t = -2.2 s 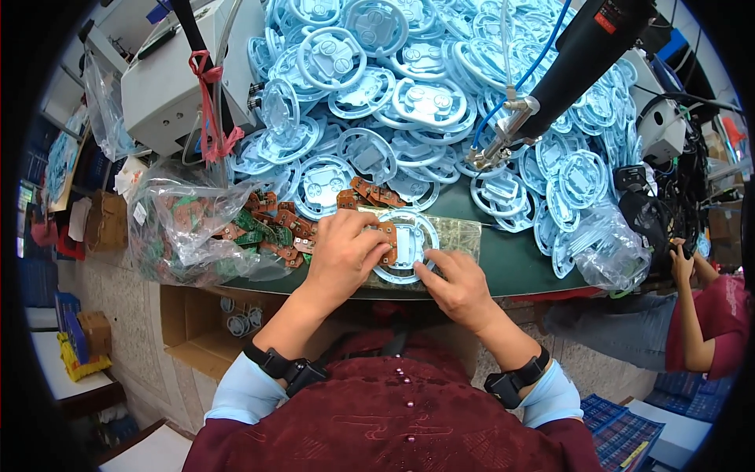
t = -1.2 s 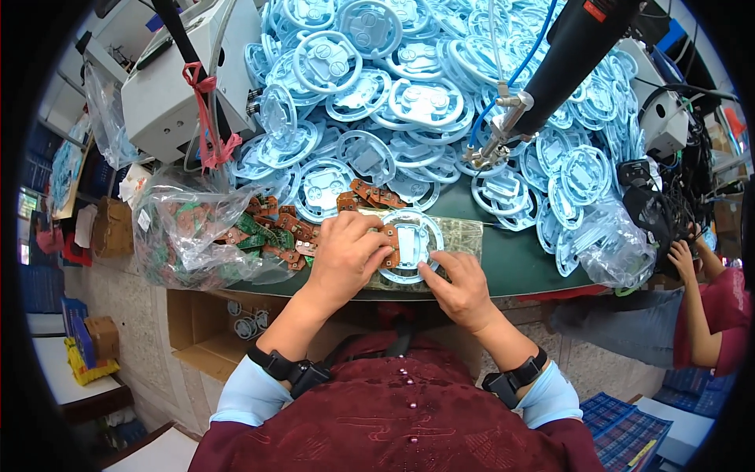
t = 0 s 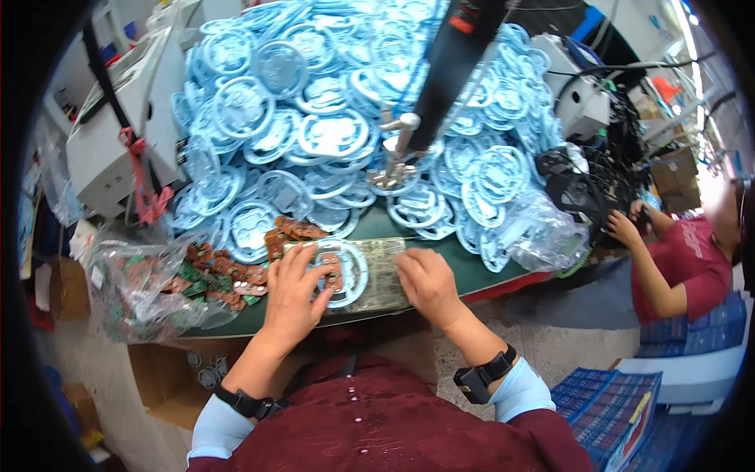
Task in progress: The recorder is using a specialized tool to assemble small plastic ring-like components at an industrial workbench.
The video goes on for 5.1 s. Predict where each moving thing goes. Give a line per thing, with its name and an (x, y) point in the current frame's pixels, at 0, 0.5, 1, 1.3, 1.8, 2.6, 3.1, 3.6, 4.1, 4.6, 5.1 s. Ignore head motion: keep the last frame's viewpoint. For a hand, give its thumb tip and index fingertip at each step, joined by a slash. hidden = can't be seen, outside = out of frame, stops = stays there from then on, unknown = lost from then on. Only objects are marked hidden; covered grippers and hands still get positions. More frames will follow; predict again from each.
thin light blue plastic rod: hidden hidden hidden (452, 255) (393, 281) (398, 280) (395, 276) (391, 280) stops
black electric screwdriver: (447, 71) (447, 71) (447, 71) (447, 71) (447, 71) (447, 71) (447, 71) (447, 71) (441, 101) (399, 132) (388, 152)
left hand: (326, 294)/(328, 270) (324, 292)/(324, 271) (322, 292)/(325, 271) (342, 309)/(328, 271) (347, 316)/(325, 280) stops
right hand: (402, 273)/(398, 259) (520, 232)/(518, 226) (522, 238)/(520, 235) (457, 260)/(456, 251) (381, 283)/(377, 276) (383, 284)/(383, 278) (380, 281)/(379, 275) (425, 176)/(438, 148) (436, 88)/(413, 36) (372, 125)/(351, 94) (331, 183)/(327, 134)

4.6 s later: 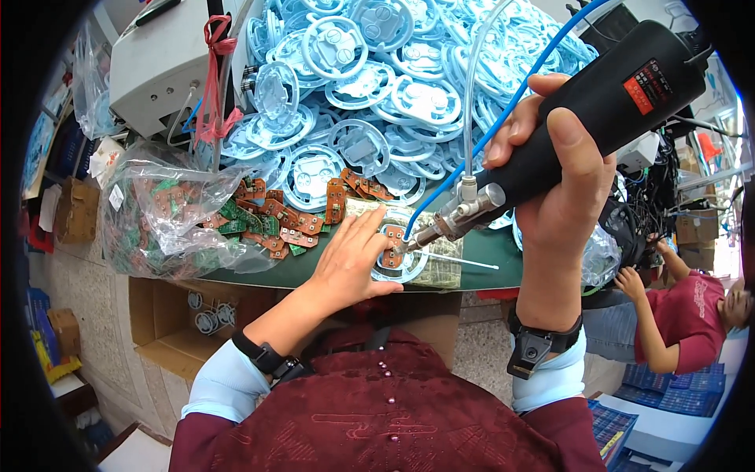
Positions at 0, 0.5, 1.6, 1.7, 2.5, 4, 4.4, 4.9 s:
light blue steering-wheel back shell: (394, 249) (395, 247) (395, 248) (395, 248) (403, 240) (405, 240) (408, 239) (414, 240)
brown circuit board: (392, 248) (391, 251) (392, 247) (393, 247) (402, 239) (403, 236) (406, 238) (413, 240)
thin light blue plastic rod: (452, 260) (452, 260) (452, 260) (452, 260) (468, 240) hidden hidden (478, 247)
black electric screwdriver: (576, 130) (572, 143) (558, 90) (557, 90) (597, 143) (594, 149) (618, 199) (607, 105)
left hand: (395, 288)/(389, 244) (391, 286)/(391, 228) (381, 291)/(389, 250) (381, 291)/(388, 250) (388, 275)/(395, 237) (405, 276)/(399, 236) (407, 272)/(407, 229) (399, 230)/(393, 203)
right hand: (563, 115)/(526, 75) (514, 150)/(507, 101) (511, 82)/(501, 53) (509, 81)/(501, 53) (548, 135)/(541, 87) (545, 146)/(541, 99) (556, 202)/(560, 160) (570, 93)/(586, 81)

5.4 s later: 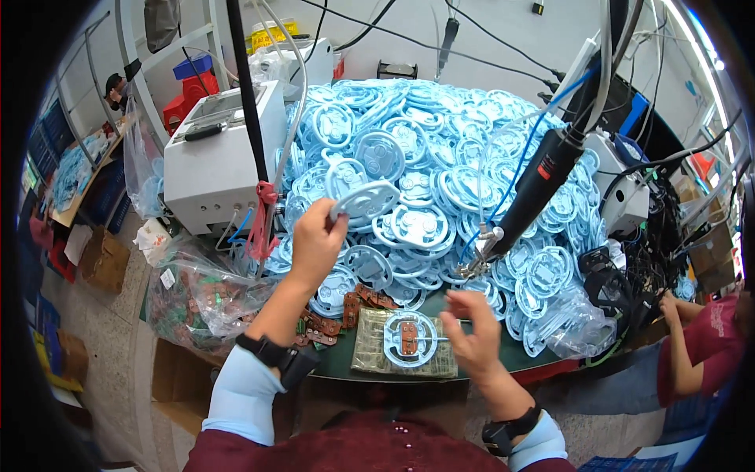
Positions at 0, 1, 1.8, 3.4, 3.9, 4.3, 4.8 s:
light blue steering-wheel front cover: (365, 201) (402, 360) (409, 338) (402, 329) stops
left hand: (345, 219)/(343, 212) (377, 352)/(375, 340) (401, 347)/(393, 354) (388, 336)/(394, 328) unknown
right hand: (439, 318)/(450, 294) (429, 374)/(429, 358) (413, 374)/(421, 307) (425, 368)/(402, 309) (424, 370)/(402, 313) (419, 370)/(399, 321) (406, 366)/(409, 307)

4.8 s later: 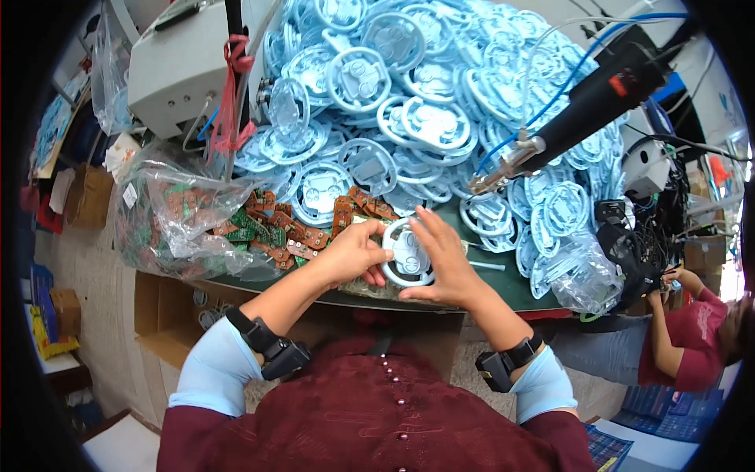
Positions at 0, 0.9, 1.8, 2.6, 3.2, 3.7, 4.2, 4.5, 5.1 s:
light blue steering-wheel back shell: (409, 254) (394, 276) hidden (395, 268) stops
thin light blue plastic rod: (467, 262) (443, 273) hidden (452, 296) (455, 293) (458, 290) stops
black electric screwdriver: (586, 114) (654, 144) hidden (585, 124) (541, 118) (534, 107) (484, 102) (477, 101) (616, 162)
light blue steering-wheel front cover: (409, 250) (397, 270) hidden (396, 272) stops
left hand: (393, 253)/(391, 241) (355, 275)/(369, 264) unknown
right hand: (400, 293)/(411, 223) (645, 122)/(636, 89) unknown

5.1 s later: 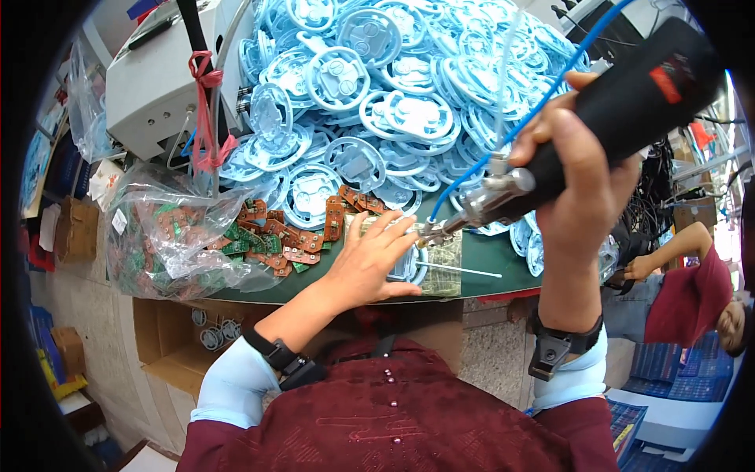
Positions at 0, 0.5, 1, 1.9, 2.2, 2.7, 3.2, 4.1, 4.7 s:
light blue steering-wheel back shell: (395, 260) (394, 260) (390, 256) (384, 251) (380, 253) (379, 253) (387, 256) (370, 264) (349, 260)
thin light blue plastic rod: (458, 269) (458, 268) hidden hidden hidden hidden (443, 294) (438, 268) (394, 345)
black electric screwdriver: (602, 130) (577, 132) (641, 173) (621, 205) (567, 208) (543, 209) (600, 170) (586, 133) (575, 92)
light blue steering-wheel front cover: (395, 262) (394, 263) (390, 258) (384, 254) (385, 255) (386, 257) (387, 259) (370, 266) (356, 258)
left hand: (413, 287)/(413, 226) (415, 280)/(416, 231) (400, 290)/(396, 224) (397, 283)/(383, 223) (399, 288)/(379, 229) (396, 293)/(386, 231) (406, 285)/(421, 264) (371, 285)/(372, 236) (345, 283)/(338, 244)
right hand: (560, 117)/(560, 71) (513, 131)/(527, 101) (585, 155)/(585, 99) (531, 177)/(547, 102) (463, 201)/(485, 136) (426, 221)/(450, 151) (529, 163)/(553, 119) (531, 123)/(551, 114) (481, 215)/(494, 200)

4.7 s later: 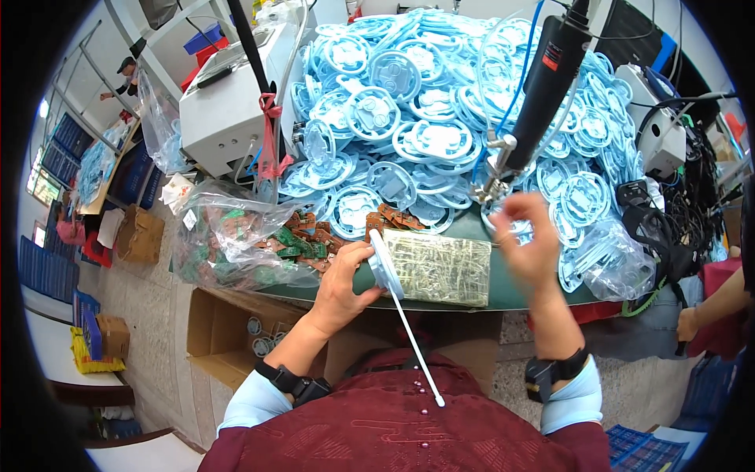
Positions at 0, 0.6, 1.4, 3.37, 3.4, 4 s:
light blue steering-wheel back shell: (382, 265) (414, 264) (430, 275) (260, 341) (260, 341) hidden
thin light blue plastic rod: (416, 347) (448, 357) (449, 356) (268, 320) (268, 320) hidden
light blue steering-wheel front cover: (388, 264) (421, 262) (436, 275) (260, 341) (260, 341) hidden
left hand: (380, 288)/(371, 249) (405, 287)/(405, 253) (430, 285)/(442, 256) (271, 340)/(264, 336) (280, 338)/(275, 333) (335, 238)/(333, 227)
right hand: (491, 220)/(504, 207) (412, 286)/(430, 286) (436, 299)/(448, 298) (445, 255)/(457, 251) (442, 249)/(454, 243) (410, 229)/(417, 222)

